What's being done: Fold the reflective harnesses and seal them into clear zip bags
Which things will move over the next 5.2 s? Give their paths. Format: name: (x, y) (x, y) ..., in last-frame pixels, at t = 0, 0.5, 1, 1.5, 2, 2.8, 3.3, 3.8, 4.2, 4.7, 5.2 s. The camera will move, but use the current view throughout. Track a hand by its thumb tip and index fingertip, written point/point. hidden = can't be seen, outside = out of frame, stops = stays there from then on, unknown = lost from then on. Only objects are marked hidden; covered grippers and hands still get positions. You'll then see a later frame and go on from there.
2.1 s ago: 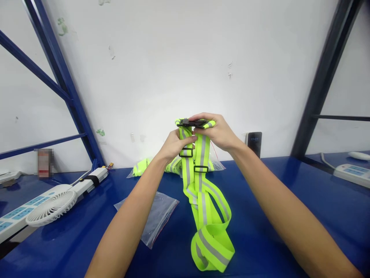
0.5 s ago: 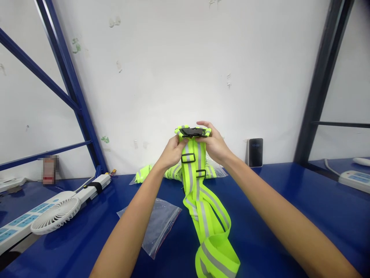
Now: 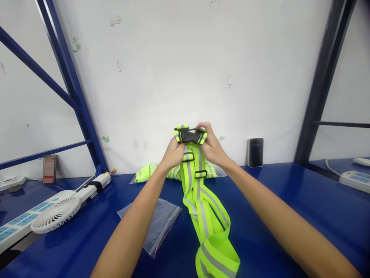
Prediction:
neon yellow reflective harness: (202, 198) (202, 199) (204, 200) (203, 203) (206, 202) (200, 197) (200, 202) (200, 190) (198, 197) (196, 202) (193, 196)
left hand: (186, 141)/(192, 135) (189, 141)/(192, 138) (190, 141)/(190, 138) (189, 135)/(190, 145) (198, 137)/(198, 132) (187, 137)/(186, 129) (185, 140)/(180, 134) (188, 145)/(188, 138) (187, 158)/(187, 151) (181, 162)/(180, 155) (179, 158)/(169, 149)
right hand: (201, 144)/(196, 130) (198, 144)/(195, 132) (206, 145)/(194, 138) (203, 145)/(192, 137) (205, 130)/(208, 111) unknown

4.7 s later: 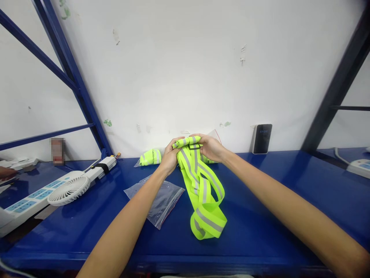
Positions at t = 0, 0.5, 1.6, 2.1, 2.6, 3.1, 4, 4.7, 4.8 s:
neon yellow reflective harness: (199, 184) (196, 178) (191, 169) (192, 170) (188, 165) (188, 159) (189, 156) (199, 143) (199, 142)
left hand: (185, 146)/(184, 139) (183, 142)/(173, 133) (184, 144)/(181, 139) (182, 142)/(182, 136) (181, 152)/(173, 131) (183, 148)/(177, 136) (181, 142)/(180, 144) (194, 146)/(202, 156) (202, 154)/(201, 164)
right hand: (196, 140)/(192, 138) (193, 139)/(192, 128) (194, 145)/(189, 129) (198, 144)/(189, 138) (191, 153)/(184, 136) (191, 146)/(188, 135) (189, 141)/(193, 133) (201, 130)/(209, 120) (202, 129)/(211, 118)

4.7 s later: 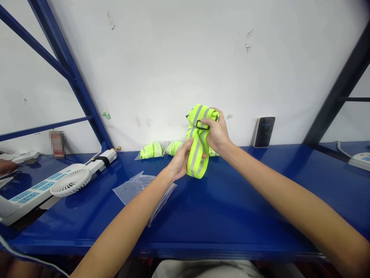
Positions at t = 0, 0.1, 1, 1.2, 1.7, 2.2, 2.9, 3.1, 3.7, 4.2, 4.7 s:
neon yellow reflective harness: (200, 135) (201, 134) (200, 132) (194, 137) (197, 136) (200, 138) (198, 135) (196, 137) (196, 141) stops
left hand: (196, 138)/(203, 149) (204, 146)/(202, 156) (196, 141)/(191, 137) (193, 140)/(188, 140) (195, 143)/(191, 139) (195, 140)/(194, 140) (192, 141)/(189, 138) (191, 141)/(184, 130) (190, 139)/(198, 137) (190, 141)/(199, 139) (189, 140)/(197, 140)
right hand: (202, 122)/(211, 111) (204, 120)/(213, 109) (203, 120)/(209, 113) (199, 124)/(205, 113) (201, 122)/(206, 112) (202, 123)/(208, 113) (201, 125)/(203, 111) (199, 127)/(201, 112) (201, 127)/(201, 112) (200, 130)/(196, 115) (202, 129)/(201, 115)

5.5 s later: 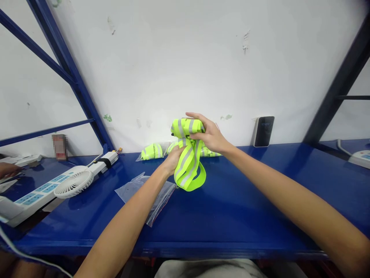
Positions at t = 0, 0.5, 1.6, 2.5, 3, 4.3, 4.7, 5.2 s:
neon yellow reflective harness: (188, 147) (185, 154) (187, 145) (189, 146) (197, 142) (210, 164) (206, 167) (208, 167)
left hand: (190, 146)/(190, 146) (178, 143)/(186, 141) (188, 143)/(187, 139) (194, 148)/(187, 139) (198, 149)/(200, 150) (202, 165)/(207, 164) (205, 166)/(201, 150) (208, 166)/(210, 156)
right hand: (193, 137)/(185, 119) (197, 145)/(181, 138) (187, 142)/(193, 112) (191, 143)/(185, 132) (203, 141)/(193, 128) (216, 169)/(200, 158) (211, 175)/(200, 161) (205, 174)/(201, 151)

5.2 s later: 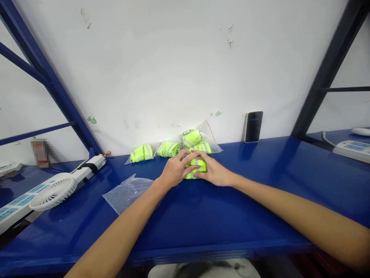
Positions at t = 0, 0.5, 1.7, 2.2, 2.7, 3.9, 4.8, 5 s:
neon yellow reflective harness: (197, 167) (195, 165) (196, 167) (197, 165) (198, 167) (195, 162) (191, 172) (192, 172)
clear zip bag: (132, 198) (132, 198) (132, 198) (132, 198) (132, 198) (158, 178) (160, 172) (159, 169)
left hand: (196, 166)/(198, 155) (198, 162)/(192, 164) (199, 180)/(200, 158) (200, 181)/(195, 160) (202, 181)/(195, 166) (177, 174)/(173, 181) (178, 164)/(176, 171) (182, 168)/(180, 175)
right hand: (194, 174)/(189, 150) (197, 170)/(189, 159) (195, 180)/(192, 154) (195, 174)/(193, 151) (196, 176)/(196, 161) (193, 171)/(199, 157) (191, 182)/(192, 168) (188, 180)/(190, 167)

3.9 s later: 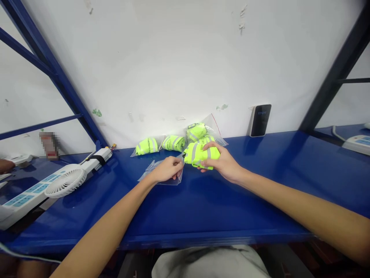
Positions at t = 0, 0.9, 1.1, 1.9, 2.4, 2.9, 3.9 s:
neon yellow reflective harness: (202, 155) (196, 165) (197, 165) (198, 160) (200, 161) (200, 162) (181, 165)
clear zip bag: (164, 171) (166, 165) (165, 162) (170, 158) (169, 164) (173, 163) (173, 165)
left hand: (182, 167)/(178, 174) (184, 157)/(182, 164) (187, 162)/(186, 168) (188, 169)/(194, 151) (196, 170)/(196, 152) (200, 173)/(202, 153) (198, 175)/(197, 166)
right hand: (200, 164)/(205, 150) (197, 174)/(197, 161) (194, 173)/(196, 161) (196, 165)/(198, 153) (196, 165)/(198, 154) (195, 165)/(197, 155) (196, 171)/(200, 166)

